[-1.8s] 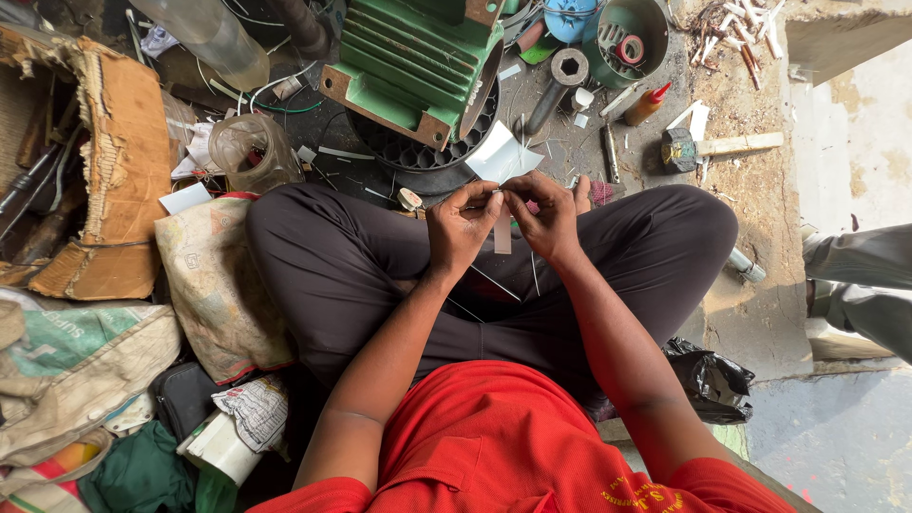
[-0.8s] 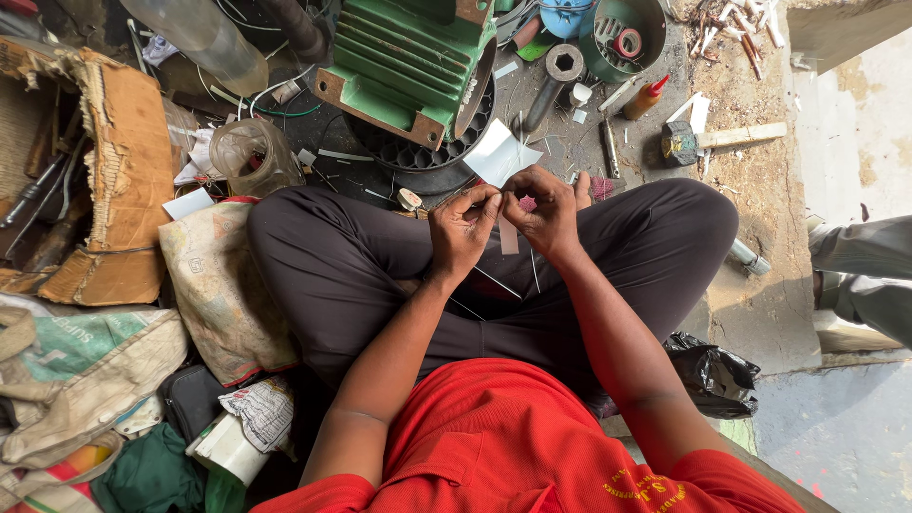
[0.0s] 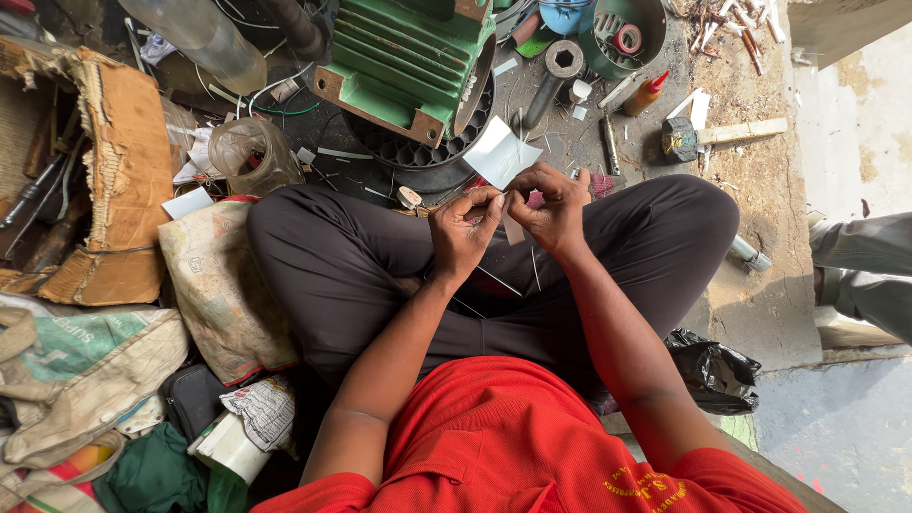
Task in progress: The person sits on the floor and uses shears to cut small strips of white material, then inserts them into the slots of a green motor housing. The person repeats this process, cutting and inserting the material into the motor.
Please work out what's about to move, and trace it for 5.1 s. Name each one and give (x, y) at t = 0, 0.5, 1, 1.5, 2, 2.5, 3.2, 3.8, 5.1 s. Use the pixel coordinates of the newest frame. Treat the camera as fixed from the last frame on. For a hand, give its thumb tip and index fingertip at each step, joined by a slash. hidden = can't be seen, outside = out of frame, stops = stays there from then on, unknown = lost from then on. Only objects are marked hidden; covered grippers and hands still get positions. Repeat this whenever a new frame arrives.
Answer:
small white insulation strip: (512, 221) (509, 225) (514, 231) (491, 211) (492, 183) (481, 180) (477, 192) (501, 195) hidden
left hand: (502, 198)/(502, 194) (499, 202)/(499, 196) (499, 205)/(502, 199) (469, 190)/(470, 186) (471, 190)/(465, 174) (473, 194)/(470, 177) (475, 192)/(471, 190) (484, 200)/(481, 186) (483, 40)/outside
right hand: (511, 197)/(513, 197) (507, 201)/(511, 198) (512, 200)/(517, 195) (492, 210)/(494, 202) (504, 189)/(506, 188) (487, 203)/(487, 171) (493, 207)/(484, 182) (497, 206)/(497, 180) (472, 111)/(472, 99)

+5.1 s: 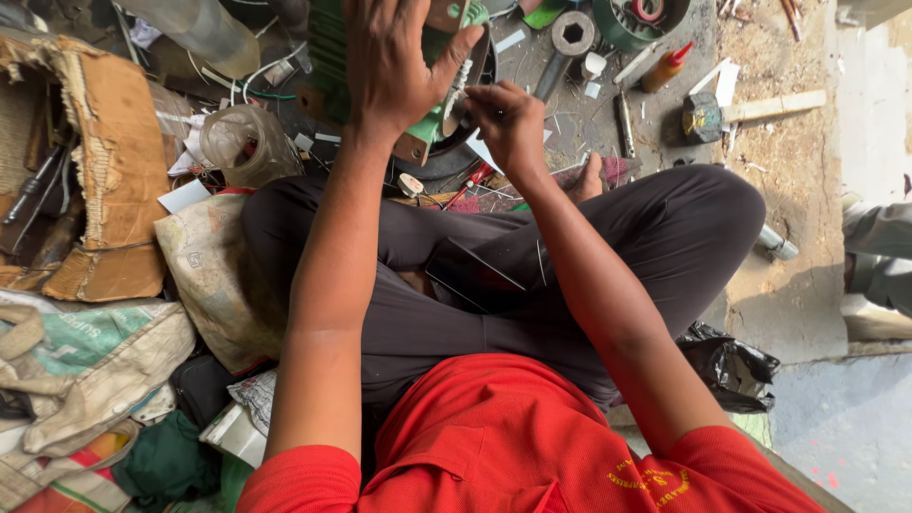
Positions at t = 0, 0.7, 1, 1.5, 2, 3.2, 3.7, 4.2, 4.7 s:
green finned motor housing: (392, 68) (380, 97) (379, 97) (380, 90) (380, 81) (388, 98) (392, 81) (395, 67) (391, 67)
left hand: (471, 30)/outside (454, 110)/(414, 64) (449, 100)/(418, 50) (455, 85)/(421, 35) (450, 74)/(423, 23) (431, 83)/(430, 57) (457, 49)/(455, 25) (463, 22)/(460, 0) (464, 20)/outside
right hand: (467, 102)/(467, 90) (458, 125)/(453, 116) (458, 123)/(452, 110) (461, 128)/(461, 120) (464, 128)/(465, 122) (462, 133)/(461, 126) (463, 129)/(466, 124) (466, 123)/(465, 116) (466, 124)/(465, 116)

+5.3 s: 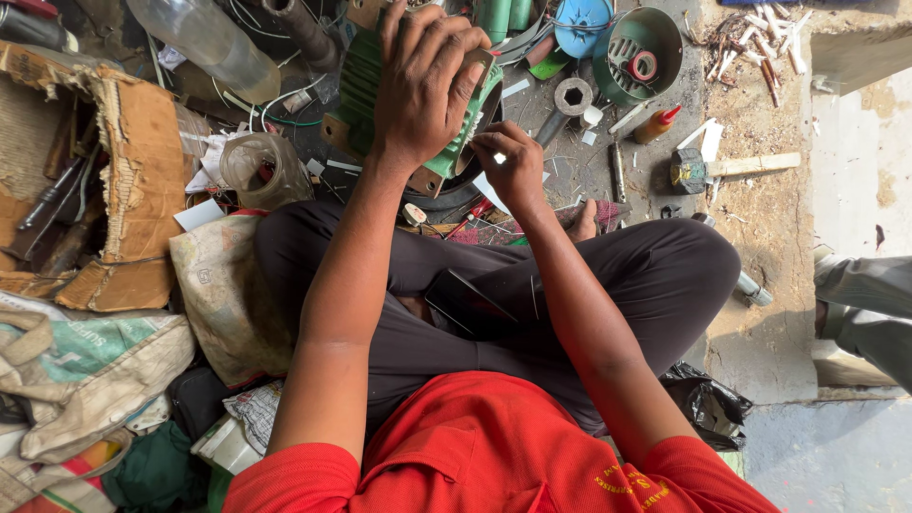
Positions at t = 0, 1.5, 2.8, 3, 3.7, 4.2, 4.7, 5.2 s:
green finned motor housing: (410, 94) (418, 101) (425, 124) stops
left hand: (479, 61)/(480, 40) (357, 90)/(369, 80) (360, 143)/(380, 130) (361, 140)/(380, 129) (364, 145)/(386, 127) (363, 142)/(383, 123) (368, 144)/(391, 124) (363, 142)/(384, 119)
right hand: (474, 146)/(475, 138) (490, 138)/(522, 119) (495, 169)/(496, 154) (496, 168)/(498, 153) stops

